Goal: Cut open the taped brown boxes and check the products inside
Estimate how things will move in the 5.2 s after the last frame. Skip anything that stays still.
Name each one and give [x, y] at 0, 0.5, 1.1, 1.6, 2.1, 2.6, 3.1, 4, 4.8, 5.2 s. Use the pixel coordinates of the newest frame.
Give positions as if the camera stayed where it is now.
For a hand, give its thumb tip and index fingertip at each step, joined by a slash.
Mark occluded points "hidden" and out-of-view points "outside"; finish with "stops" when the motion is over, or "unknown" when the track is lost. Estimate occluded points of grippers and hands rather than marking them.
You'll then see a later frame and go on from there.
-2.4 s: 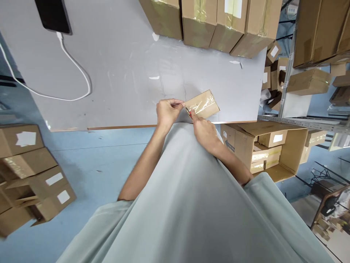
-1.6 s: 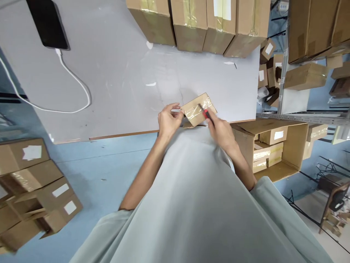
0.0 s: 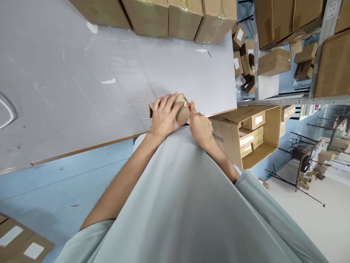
small brown box with label and handwriting: [170, 109] [171, 110] [164, 110] [149, 121] [151, 95] [150, 101] [152, 97] [146, 99] [144, 101] [147, 98]
red and black utility knife: [189, 107] [191, 109] [208, 108] [200, 103] stops
pink packet with colorful picture: hidden hidden hidden hidden hidden hidden hidden [170, 101] [166, 103] [155, 103]
left hand: [188, 119]/[186, 103] [190, 119]/[188, 105] [182, 123]/[171, 95] [139, 141]/[115, 111] [149, 110]/[130, 92] [144, 114]/[123, 93] [143, 113]/[134, 103] [169, 105]/[170, 104] [164, 106]/[162, 109] unknown
right hand: [193, 117]/[193, 98] [194, 122]/[194, 103] [204, 113]/[206, 106] [183, 103]/[184, 101] [175, 91]/[172, 87] [167, 101]/[163, 87] [167, 83]/[162, 77] [177, 104]/[174, 102] [170, 105]/[168, 105] [163, 105]/[160, 101]

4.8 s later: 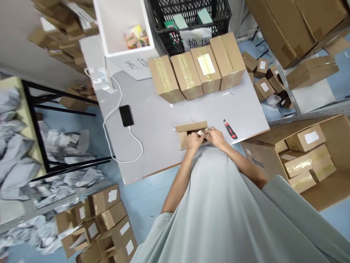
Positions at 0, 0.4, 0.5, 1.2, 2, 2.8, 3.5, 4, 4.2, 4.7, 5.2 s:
pink packet with colorful picture: [203, 134] [197, 135] [196, 136] [196, 116] [144, 94] [116, 97] [76, 82] [98, 107] [105, 109] [90, 100] [92, 100]
right hand: [206, 135]/[204, 135] [200, 136]/[199, 134] [198, 138]/[196, 134] [203, 129]/[210, 125] [132, 136]/[122, 120] outside unknown

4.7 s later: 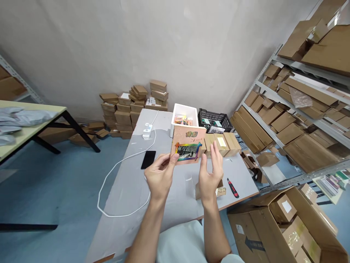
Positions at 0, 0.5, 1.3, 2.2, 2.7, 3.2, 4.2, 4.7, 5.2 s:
small brown box with label and handwriting: [213, 189] [213, 189] [213, 189] [213, 189] [213, 189] [213, 189] [213, 189] [207, 186] outside
pink packet with colorful picture: [188, 145] [192, 145] [192, 146] [194, 156] [187, 156] [179, 196] [187, 119] [187, 119] hidden
left hand: [178, 154]/[178, 155] [188, 163]/[189, 155] [182, 162]/[183, 160] [175, 163]/[175, 161] [178, 161]/[176, 159] [178, 191]/[176, 192] [195, 183]/[190, 185] [200, 188]/[195, 194] outside
right hand: [201, 155]/[201, 146] [196, 156]/[191, 161] [191, 169]/[193, 155] [203, 160]/[197, 157] [195, 161]/[194, 157] [189, 189]/[189, 190] [224, 184]/[220, 189] [219, 184]/[217, 187] outside

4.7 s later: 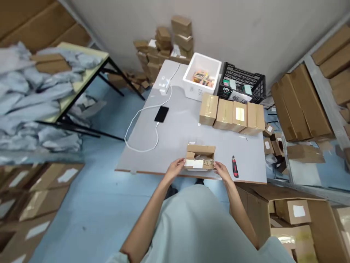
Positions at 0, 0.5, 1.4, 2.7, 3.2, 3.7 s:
small brown box with label and handwriting: [200, 158] [85, 204] outside outside outside outside
left hand: [189, 158]/[186, 159] [56, 233]/[69, 223] outside outside unknown
right hand: [212, 161]/[212, 162] [108, 198]/[125, 186] outside unknown

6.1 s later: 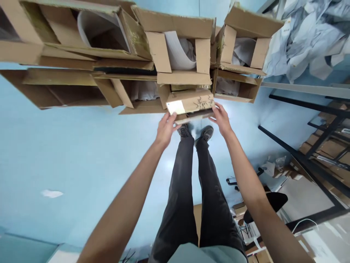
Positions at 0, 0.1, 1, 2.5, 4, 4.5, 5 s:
small brown box with label and handwriting: [190, 104] [188, 94] [190, 92] hidden hidden hidden hidden
right hand: [212, 105]/[211, 103] [210, 91]/[208, 91] [214, 108]/[216, 107] outside outside/[273, 258] outside outside

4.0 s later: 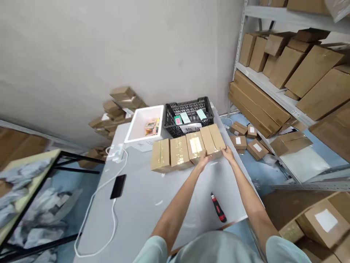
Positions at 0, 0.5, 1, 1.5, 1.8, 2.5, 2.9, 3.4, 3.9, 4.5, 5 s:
long taped brown box with white label: [213, 141] [218, 171] [176, 213] [181, 205] [179, 205] [171, 208] [168, 209] [167, 218] [172, 205] [168, 206] [170, 207]
left hand: [215, 153]/[211, 146] [203, 158]/[204, 153] [164, 190]/[169, 182] [156, 229]/[157, 214] [161, 235]/[163, 217] [144, 230]/[151, 222] [140, 232]/[151, 223] [144, 232]/[147, 224] [154, 234]/[156, 222] [150, 232]/[150, 222] [144, 229]/[152, 223]
right hand: [219, 145]/[223, 144] [228, 170]/[234, 159] [157, 260]/[174, 228] [199, 214]/[203, 203] [188, 221]/[194, 206] [185, 226]/[193, 204] [180, 233]/[184, 214] [183, 213]/[190, 198] [190, 216]/[193, 202] [186, 214]/[191, 203] [190, 214]/[193, 208]

